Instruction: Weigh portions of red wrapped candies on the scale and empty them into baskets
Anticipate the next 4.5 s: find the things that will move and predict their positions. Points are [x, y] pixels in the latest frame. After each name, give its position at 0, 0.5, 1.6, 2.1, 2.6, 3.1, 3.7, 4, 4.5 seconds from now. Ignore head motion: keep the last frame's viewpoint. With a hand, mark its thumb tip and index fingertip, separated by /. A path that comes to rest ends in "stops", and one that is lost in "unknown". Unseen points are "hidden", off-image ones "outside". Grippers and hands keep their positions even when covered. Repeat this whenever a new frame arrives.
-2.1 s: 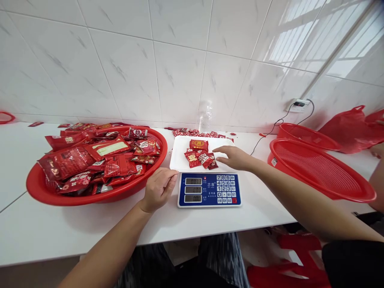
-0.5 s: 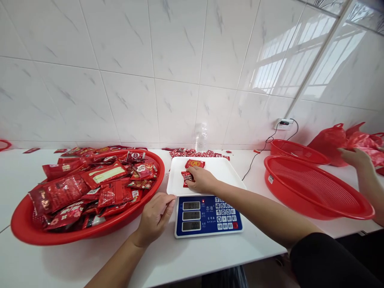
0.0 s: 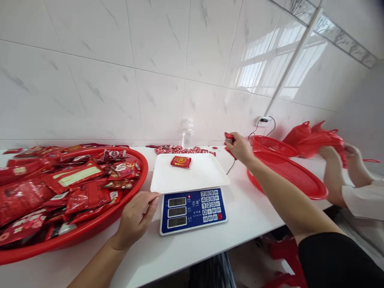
bunch of small red candy packets: [229, 141] [250, 155] hidden hidden hidden hidden hidden hidden hidden
red candy packet with black and white print: hidden hidden hidden hidden hidden hidden [174, 169] [170, 176] [170, 176]
left hand: [157, 202]/[161, 198] [158, 204]/[163, 200] [163, 207]/[168, 204] [128, 195]/[134, 184] [125, 174]/[125, 171] [178, 175]/[171, 169] [175, 167]/[176, 158] [147, 169]/[150, 163] [134, 177]/[136, 176]
right hand: [227, 142]/[228, 138] [243, 156]/[244, 152] unknown

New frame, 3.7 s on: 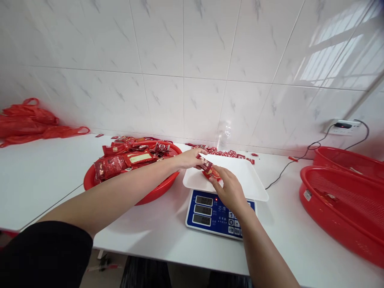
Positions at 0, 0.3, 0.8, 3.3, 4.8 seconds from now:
left hand: [206, 163]/[209, 154] [183, 160]/[186, 155] [173, 164]/[174, 164] unknown
right hand: [213, 178]/[212, 166] [214, 178]/[212, 169] [215, 178]/[213, 170] [218, 176]/[214, 169] [223, 174]/[219, 168]

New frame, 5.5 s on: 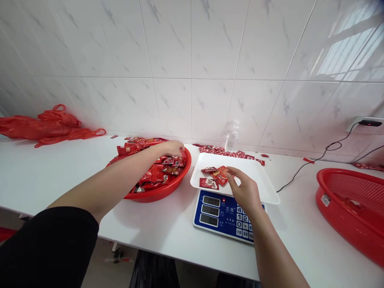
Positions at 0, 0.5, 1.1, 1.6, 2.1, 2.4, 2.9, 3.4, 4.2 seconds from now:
orange-red candy packet: [221, 175] [221, 175] [221, 175] [222, 173] [227, 172] [230, 171] [226, 174] stops
small dark red candy packet: hidden [182, 146] [207, 160] stops
left hand: [182, 160]/[183, 155] [183, 149]/[181, 152] [214, 158]/[210, 161] [217, 162]/[215, 167] [217, 175]/[217, 160] [218, 174]/[218, 160] [179, 165]/[179, 165] [181, 165]/[179, 167] [179, 168]/[180, 167]
right hand: [229, 175]/[226, 169] [228, 175]/[226, 169] [230, 173]/[228, 167] [230, 173]/[227, 166] [226, 180]/[226, 181] [228, 180]/[223, 176] [232, 174]/[228, 170] stops

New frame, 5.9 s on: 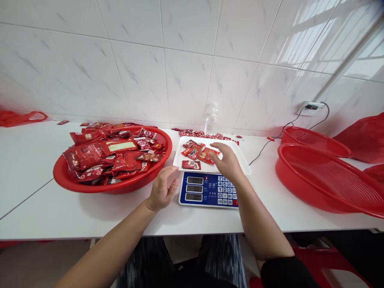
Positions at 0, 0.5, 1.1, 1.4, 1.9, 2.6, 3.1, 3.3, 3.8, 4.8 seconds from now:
orange-red candy packet: [208, 155] [200, 154] hidden hidden hidden [207, 152] [198, 152] [194, 151] [185, 151] hidden
red candy packet with white label: [191, 165] [191, 165] [191, 165] [190, 160] [185, 146] hidden hidden hidden hidden hidden
left hand: [176, 181]/[176, 169] [172, 180]/[173, 167] [172, 179]/[172, 167] [173, 178]/[173, 166] [172, 177]/[173, 167] [173, 177]/[175, 168] [170, 176]/[172, 167] [170, 177]/[173, 168] [171, 178]/[175, 171] [177, 178]/[184, 176]
right hand: [212, 153]/[209, 146] [203, 160]/[199, 156] [183, 165]/[182, 153] [186, 162]/[185, 153] [184, 151]/[184, 146] [280, 149]/[284, 146] [192, 152]/[197, 139] [186, 150]/[189, 138] [182, 154]/[185, 151] unknown

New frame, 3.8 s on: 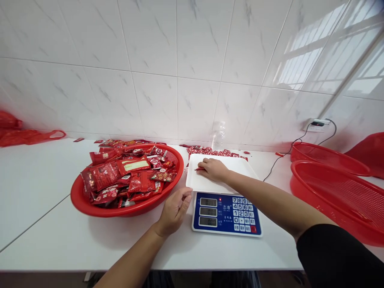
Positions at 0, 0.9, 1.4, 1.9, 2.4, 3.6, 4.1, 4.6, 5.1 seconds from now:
dark red candy packet with gold pattern: hidden hidden hidden hidden [170, 147] [204, 172] stops
small dark red and white candy packet: hidden hidden hidden hidden hidden hidden [168, 149] [201, 160] [210, 161]
red candy packet with round white logo: hidden hidden hidden hidden hidden hidden hidden [199, 148] [200, 140]
left hand: [188, 198]/[191, 190] [196, 200]/[202, 197] [162, 179]/[161, 180] [173, 182]/[176, 172] [175, 152]/[171, 147] [174, 177]/[173, 164] [170, 156]/[167, 152] [205, 149]/[204, 149] [204, 142]/[205, 141]

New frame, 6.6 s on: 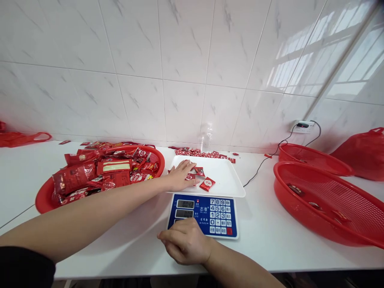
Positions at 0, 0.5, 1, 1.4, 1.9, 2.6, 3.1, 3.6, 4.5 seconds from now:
red candy packet with round white logo: [207, 184] [207, 183] [200, 177] stops
left hand: [200, 181]/[196, 166] [211, 181]/[206, 170] [199, 165]/[196, 160] [157, 159]/[157, 157] [158, 173]/[157, 170] [152, 162]/[153, 162] [185, 166]/[182, 166] [183, 164]/[185, 158] [202, 168]/[197, 158]
right hand: [167, 243]/[157, 239] [168, 243]/[158, 239] [168, 242]/[158, 239] [182, 225]/[192, 214] [184, 220]/[204, 199] [179, 226]/[179, 206] [178, 227]/[174, 210] [177, 226]/[173, 209] [176, 227]/[170, 210]

